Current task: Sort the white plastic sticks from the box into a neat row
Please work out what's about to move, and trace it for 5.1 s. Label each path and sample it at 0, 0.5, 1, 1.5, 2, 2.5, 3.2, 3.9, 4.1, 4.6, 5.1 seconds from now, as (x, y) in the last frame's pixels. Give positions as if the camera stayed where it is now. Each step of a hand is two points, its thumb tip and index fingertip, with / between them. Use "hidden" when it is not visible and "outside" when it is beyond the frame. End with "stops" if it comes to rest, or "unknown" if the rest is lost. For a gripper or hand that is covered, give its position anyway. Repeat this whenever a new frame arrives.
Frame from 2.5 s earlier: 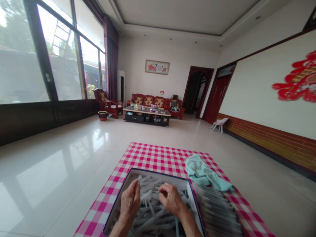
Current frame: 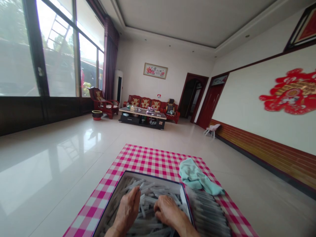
translucent white plastic stick: (140, 188) (141, 189) (142, 190) (145, 191) (150, 195) (151, 198) (150, 201) (151, 200) (151, 196) (150, 197) (206, 188)
left hand: (140, 191)/(142, 192) (140, 192)/(143, 193) (140, 193)/(144, 194) (142, 196)/(146, 194) (145, 200)/(151, 196) (147, 204)/(151, 202) (145, 206)/(147, 212) (145, 208)/(149, 210) (145, 202)/(150, 198) (146, 202)/(151, 198) (144, 198)/(147, 188)

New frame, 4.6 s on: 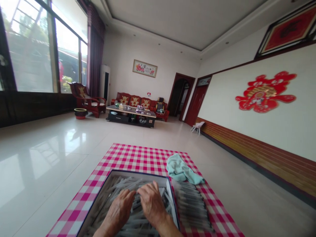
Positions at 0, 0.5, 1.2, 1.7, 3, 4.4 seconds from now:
translucent white plastic stick: (137, 192) (188, 179) (189, 194) hidden hidden hidden
translucent white plastic stick: hidden hidden hidden hidden (136, 192) (143, 189)
left hand: (133, 197)/(138, 193) (131, 194)/(134, 184) (129, 195)/(134, 187) (129, 194)/(134, 188) (133, 197)/(139, 193) (134, 199)/(141, 190)
right hand: (143, 195)/(137, 196) (190, 186)/(189, 178) (194, 199)/(188, 197) (196, 204)/(188, 198) (155, 204)/(149, 204) (164, 182)/(162, 183)

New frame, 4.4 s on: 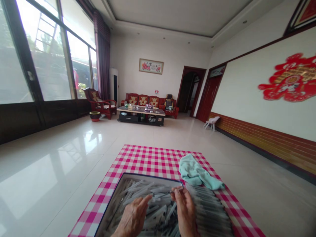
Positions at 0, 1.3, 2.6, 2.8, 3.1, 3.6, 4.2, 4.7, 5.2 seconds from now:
translucent white plastic stick: (154, 196) (154, 203) (150, 203) (150, 202) (150, 201) (150, 202) (151, 200) (152, 202) (152, 203)
left hand: (145, 206)/(153, 197) (150, 207)/(154, 208) (148, 206)/(151, 207) (148, 205)/(151, 206) (148, 205)/(151, 207) (148, 205)/(151, 209) (148, 204)/(152, 207) (148, 205)/(151, 210) (149, 207)/(150, 215)
right hand: (177, 189)/(175, 189) (158, 199)/(157, 199) (167, 213)/(165, 212) (167, 213)/(164, 213) (169, 213)/(165, 211) (168, 207)/(162, 207) (157, 200)/(156, 197) (156, 201)/(154, 197) (154, 203)/(152, 200)

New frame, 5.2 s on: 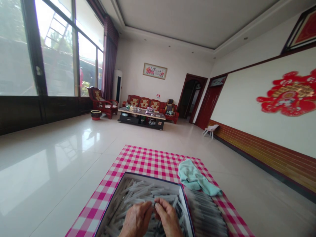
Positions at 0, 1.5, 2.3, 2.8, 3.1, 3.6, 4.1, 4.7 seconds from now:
left hand: (149, 207)/(150, 215) (150, 209)/(150, 216) (151, 211)/(150, 220) (150, 211)/(150, 218) (150, 212)/(150, 219) (150, 212)/(150, 220) (150, 212)/(150, 219) (147, 207)/(152, 209)
right hand: (155, 203)/(153, 200) (157, 201)/(155, 210) (156, 202)/(157, 214) stops

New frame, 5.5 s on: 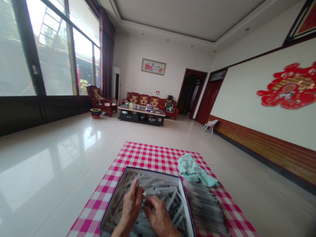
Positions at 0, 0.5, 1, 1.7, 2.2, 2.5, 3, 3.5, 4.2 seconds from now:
translucent white plastic stick: (138, 184) (142, 186) (140, 184) (142, 186) (153, 189) (153, 189) (152, 191) (151, 193) (152, 195)
left hand: (140, 188)/(141, 180) (142, 186)/(143, 190) (140, 185)/(141, 189) (142, 187)/(143, 192) (147, 193)/(148, 199) (148, 194)/(148, 200) (148, 195)/(149, 201) (147, 196)/(147, 202) (144, 199)/(148, 201)
right hand: (148, 206)/(144, 207) (163, 203)/(158, 205) (159, 199)/(153, 201) (155, 194)/(151, 193) (158, 183)/(156, 182) (157, 184)/(156, 184) (155, 188)/(153, 185) (154, 190)/(152, 190) (154, 190)/(153, 191)

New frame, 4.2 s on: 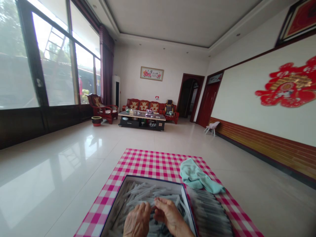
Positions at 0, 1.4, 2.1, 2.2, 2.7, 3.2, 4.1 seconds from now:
translucent white plastic stick: (153, 205) (153, 199) (153, 196) (154, 196) (153, 199) (172, 200) (203, 203)
right hand: (155, 200)/(154, 200) (156, 195)/(151, 195) (152, 200)/(148, 196) (154, 197)/(150, 195) (159, 200)/(153, 192) (157, 197)/(157, 185) (211, 208)/(203, 206)

